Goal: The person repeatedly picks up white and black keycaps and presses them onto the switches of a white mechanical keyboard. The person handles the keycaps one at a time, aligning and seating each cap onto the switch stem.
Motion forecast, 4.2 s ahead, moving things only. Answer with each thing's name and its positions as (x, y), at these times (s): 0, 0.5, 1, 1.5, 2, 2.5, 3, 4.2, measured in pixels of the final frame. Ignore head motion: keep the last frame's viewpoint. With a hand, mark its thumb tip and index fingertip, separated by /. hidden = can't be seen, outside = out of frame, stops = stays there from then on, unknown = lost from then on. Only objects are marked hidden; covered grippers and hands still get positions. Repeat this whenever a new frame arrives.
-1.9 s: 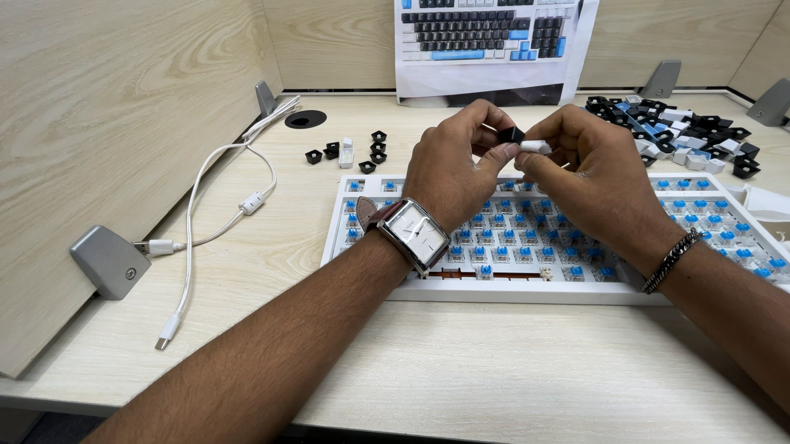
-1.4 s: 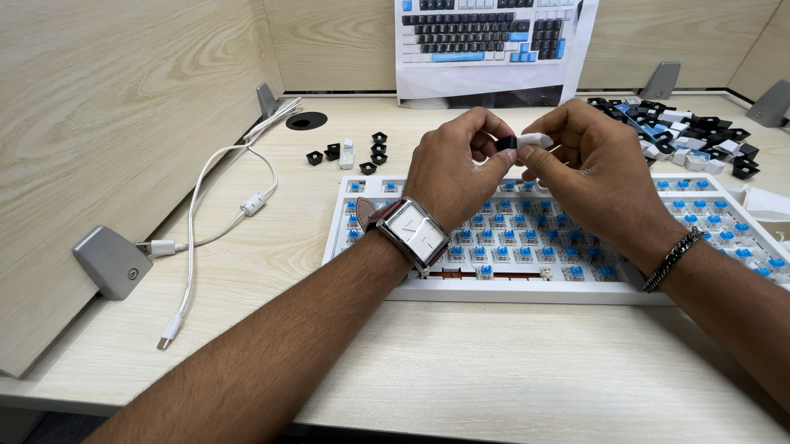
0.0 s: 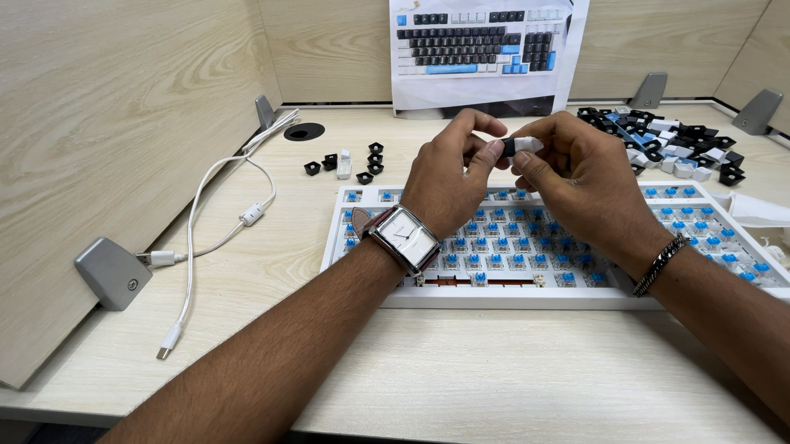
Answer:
black keycap: (507, 147) (507, 142) (510, 152) (504, 143) (497, 143) (491, 148) (493, 149) (502, 150)
left hand: (499, 144)/(501, 138) (513, 155)/(510, 137) (520, 163)/(516, 148) (515, 148)/(512, 148) (515, 154)/(504, 156) (515, 151)/(504, 156) (517, 153)/(500, 158) (511, 161)/(510, 142)
right hand: (523, 160)/(520, 147) (521, 156)/(528, 148) (530, 146)/(528, 139) (516, 160)/(518, 142) (512, 167)/(505, 133) (509, 174)/(499, 131) (511, 173)/(510, 141) (513, 163)/(531, 154)

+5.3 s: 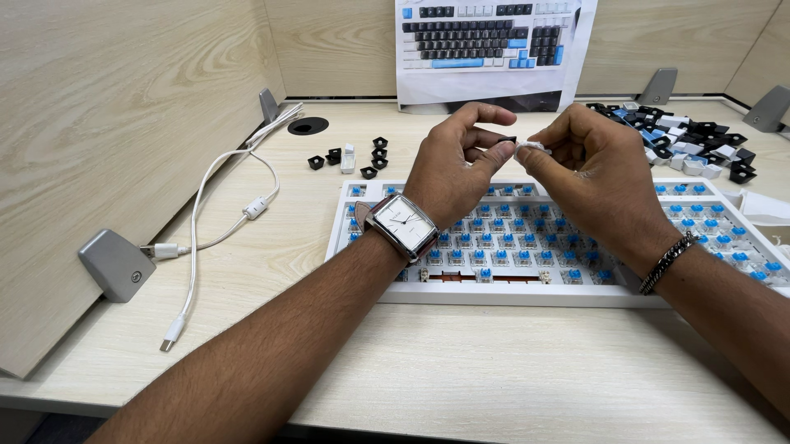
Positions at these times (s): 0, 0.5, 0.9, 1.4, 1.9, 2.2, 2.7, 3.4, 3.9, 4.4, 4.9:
small white wipe: (531, 147) (531, 150) (530, 163) (529, 162) (570, 134) (515, 157) (510, 157) (515, 158) stops
black keycap: (509, 139) hidden hidden hidden (394, 152) stops
left hand: (511, 150)/(508, 124) (520, 162)/(503, 146) (423, 156)/(421, 147) (405, 142)/(401, 131) (508, 167)/(505, 147) (515, 174)/(517, 153) (510, 171)/(505, 156) (514, 174)/(505, 157) stops
right hand: (524, 154)/(540, 152) (523, 156)/(540, 158) (523, 173)/(534, 177) (523, 171)/(535, 175) (562, 144)/(577, 141) (522, 160)/(529, 161) (589, 139)/(613, 141) (628, 165)/(642, 158) (636, 172)/(642, 162) (643, 170)/(643, 162) (631, 176)/(647, 158)

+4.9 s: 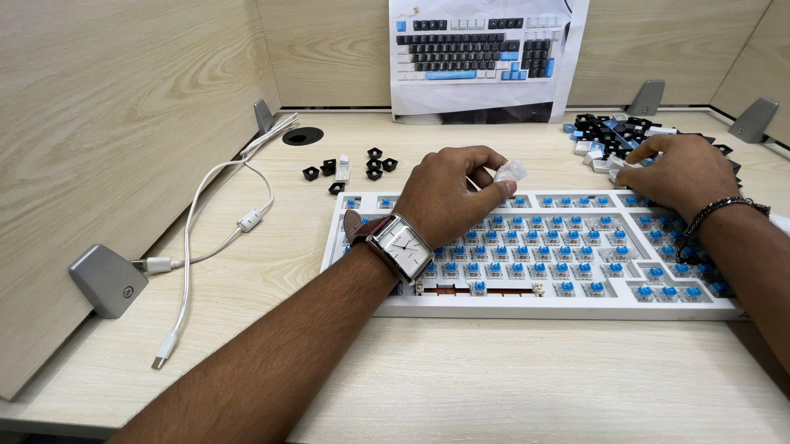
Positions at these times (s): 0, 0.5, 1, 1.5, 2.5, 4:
small white wipe: (510, 173) (510, 169) (515, 165) (503, 165) (517, 157) (521, 143)
black keycap: hidden hidden (522, 143) (504, 154) stops
left hand: (510, 188)/(500, 171) (511, 185)/(502, 170) (516, 182)/(510, 161) (515, 178)/(501, 155) (509, 181)/(498, 163) (505, 166)/(508, 154)
right hand: (619, 187)/(635, 169) (620, 158)/(626, 147) (523, 156)/(518, 138) (516, 157)/(517, 131) (508, 167)/(520, 155) (516, 153)/(524, 153)

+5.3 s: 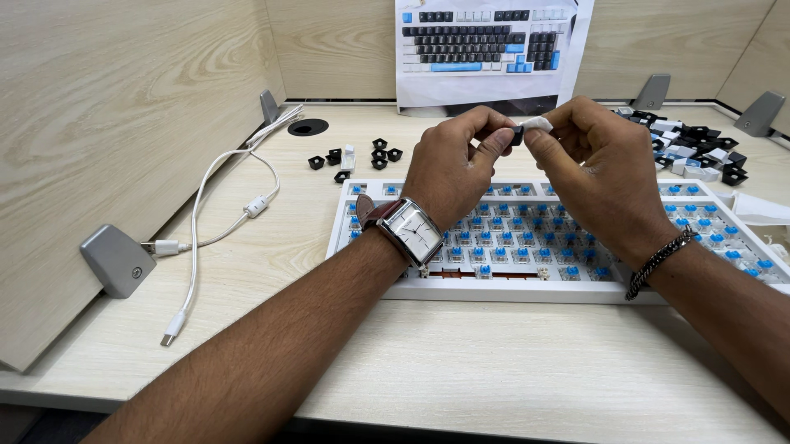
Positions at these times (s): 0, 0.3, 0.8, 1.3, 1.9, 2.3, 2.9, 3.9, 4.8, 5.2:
small white wipe: (536, 125) (537, 127) (541, 132) (537, 128) (534, 133) (532, 137) (530, 134) (536, 132) (529, 139) (528, 145)
left hand: (510, 134)/(511, 135) (507, 132)/(506, 135) (511, 135)/(510, 137) (508, 141)/(510, 137) (502, 138)/(504, 137) (502, 140)/(502, 139) (508, 144)/(506, 140) (510, 155)/(506, 136) (507, 140)/(504, 130) (505, 147)/(504, 137)
right hand: (530, 136)/(541, 141) (531, 136)/(545, 139) (534, 140)/(545, 141) (531, 138)/(539, 138) (528, 144)/(536, 145) (526, 147)/(538, 149) (523, 147)/(535, 149) (528, 141)/(529, 144) (520, 150)/(521, 154) (518, 153)/(520, 159)

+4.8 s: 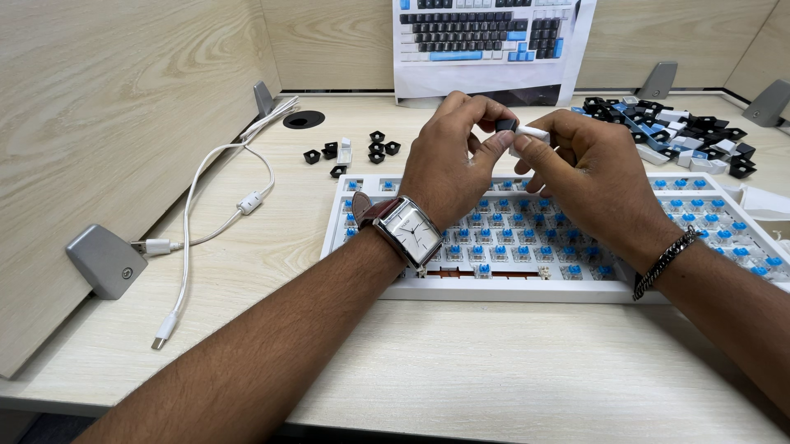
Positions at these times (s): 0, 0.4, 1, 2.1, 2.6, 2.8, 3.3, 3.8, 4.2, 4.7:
left hand: (508, 134)/(506, 123) (507, 141)/(505, 130) (508, 136)/(506, 133) (509, 141)/(500, 136) (512, 146)/(501, 138) (512, 143)/(501, 135) (509, 142)/(508, 127) (521, 145)/(511, 141) (522, 144)/(510, 141) (522, 138)/(512, 141)
right hand: (522, 144)/(523, 148) (520, 147)/(523, 153) (527, 140)/(524, 147) (527, 140)/(519, 150) (527, 146)/(521, 138) (525, 145)/(512, 133) (536, 132)/(529, 123) (538, 133)/(520, 118) (526, 142)/(522, 124) (531, 134)/(527, 128)

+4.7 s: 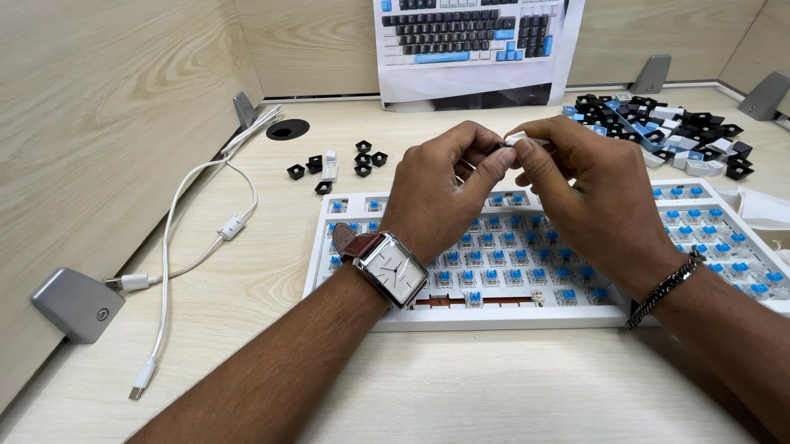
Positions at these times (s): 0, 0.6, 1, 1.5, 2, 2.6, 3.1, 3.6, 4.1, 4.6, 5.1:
small white wipe: (517, 139) (523, 154) (514, 159) (527, 157) (534, 153) (526, 168) (522, 164) (524, 169) (534, 171) (527, 157) (531, 169)
black keycap: (500, 147) hidden hidden hidden (494, 160) (501, 167) (501, 165) (501, 163) (503, 160) (505, 157) (508, 165)
left hand: (510, 157)/(500, 159) (511, 160)/(500, 167) (513, 162)/(508, 168) (513, 170)/(512, 171) (506, 168)/(507, 156) (507, 180)/(505, 159) (506, 172)/(510, 157) (504, 177)/(510, 156) (511, 161)/(497, 162) (509, 169)/(499, 167) (511, 179)/(507, 168)
right hand: (519, 154)/(515, 145) (520, 166)/(525, 153) (521, 172)/(528, 168) (525, 162)/(530, 149) (526, 165)/(533, 146) (522, 174)/(535, 166) (517, 178)/(521, 159) (519, 181)/(523, 165) (521, 176)/(534, 171) (519, 173)/(536, 165) (527, 181)/(544, 174)

